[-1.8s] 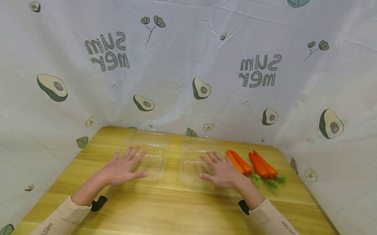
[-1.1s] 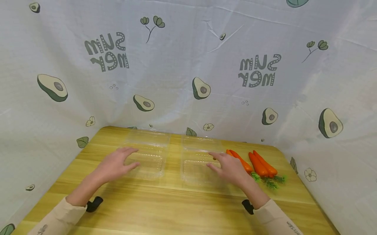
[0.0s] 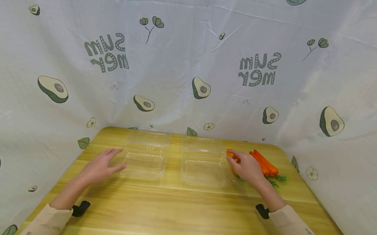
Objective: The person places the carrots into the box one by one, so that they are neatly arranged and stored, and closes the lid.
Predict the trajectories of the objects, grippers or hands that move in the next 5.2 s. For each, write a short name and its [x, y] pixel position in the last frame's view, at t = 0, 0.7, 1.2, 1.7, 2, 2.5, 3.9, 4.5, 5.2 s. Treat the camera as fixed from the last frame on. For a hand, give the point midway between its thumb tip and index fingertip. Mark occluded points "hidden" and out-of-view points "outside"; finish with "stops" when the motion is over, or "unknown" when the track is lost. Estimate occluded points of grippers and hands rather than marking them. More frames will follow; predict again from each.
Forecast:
right hand: [235, 156] [247, 158] [250, 161] [247, 167] [246, 169] [247, 169] [250, 173] [250, 178] [250, 178]

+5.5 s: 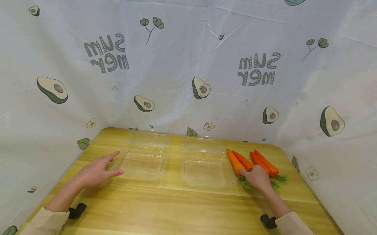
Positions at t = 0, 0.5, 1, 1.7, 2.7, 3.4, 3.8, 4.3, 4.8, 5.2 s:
light orange carrot: [236, 163] [235, 164] [236, 162] [237, 154] [224, 144] [211, 137] [202, 135] [191, 134] [178, 136] [171, 139]
right hand: [249, 177] [249, 175] [251, 171] [253, 163] [239, 153] [228, 145] [218, 143] [207, 141] [195, 142] [188, 143]

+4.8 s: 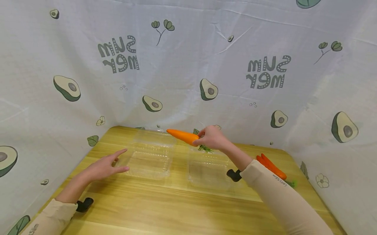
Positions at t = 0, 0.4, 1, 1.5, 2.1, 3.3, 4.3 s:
light orange carrot: [185, 136] [177, 139] [166, 141] [159, 143] [151, 148] [149, 153] [151, 154]
right hand: [202, 143] [194, 144] [183, 147] [175, 150] [168, 153] [168, 156] [170, 151]

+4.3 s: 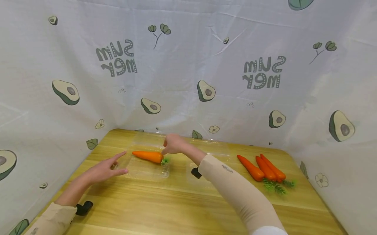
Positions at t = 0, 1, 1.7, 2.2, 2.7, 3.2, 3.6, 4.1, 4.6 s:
right hand: [169, 152] [194, 148] [211, 150] [220, 153] [232, 153] [241, 156] [249, 157] [257, 160] [264, 164]

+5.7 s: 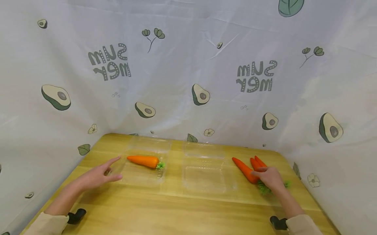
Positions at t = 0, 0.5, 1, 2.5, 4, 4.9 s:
dark orange carrot: [246, 170] [246, 171] [246, 171] [247, 170] [246, 165] [240, 156]
right hand: [262, 172] [262, 175] [262, 177] [261, 177] [261, 172] [255, 162]

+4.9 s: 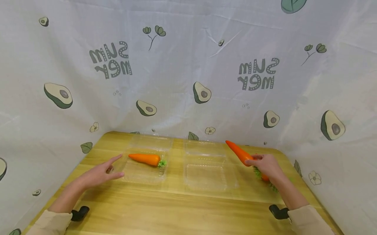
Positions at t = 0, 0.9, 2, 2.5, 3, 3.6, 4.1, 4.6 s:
dark orange carrot: [241, 154] [229, 149] [210, 145] [202, 145] [192, 145] [180, 147] [168, 151] [157, 154]
right hand: [256, 160] [244, 155] [225, 150] [217, 149] [207, 149] [195, 150] [183, 153] [173, 158]

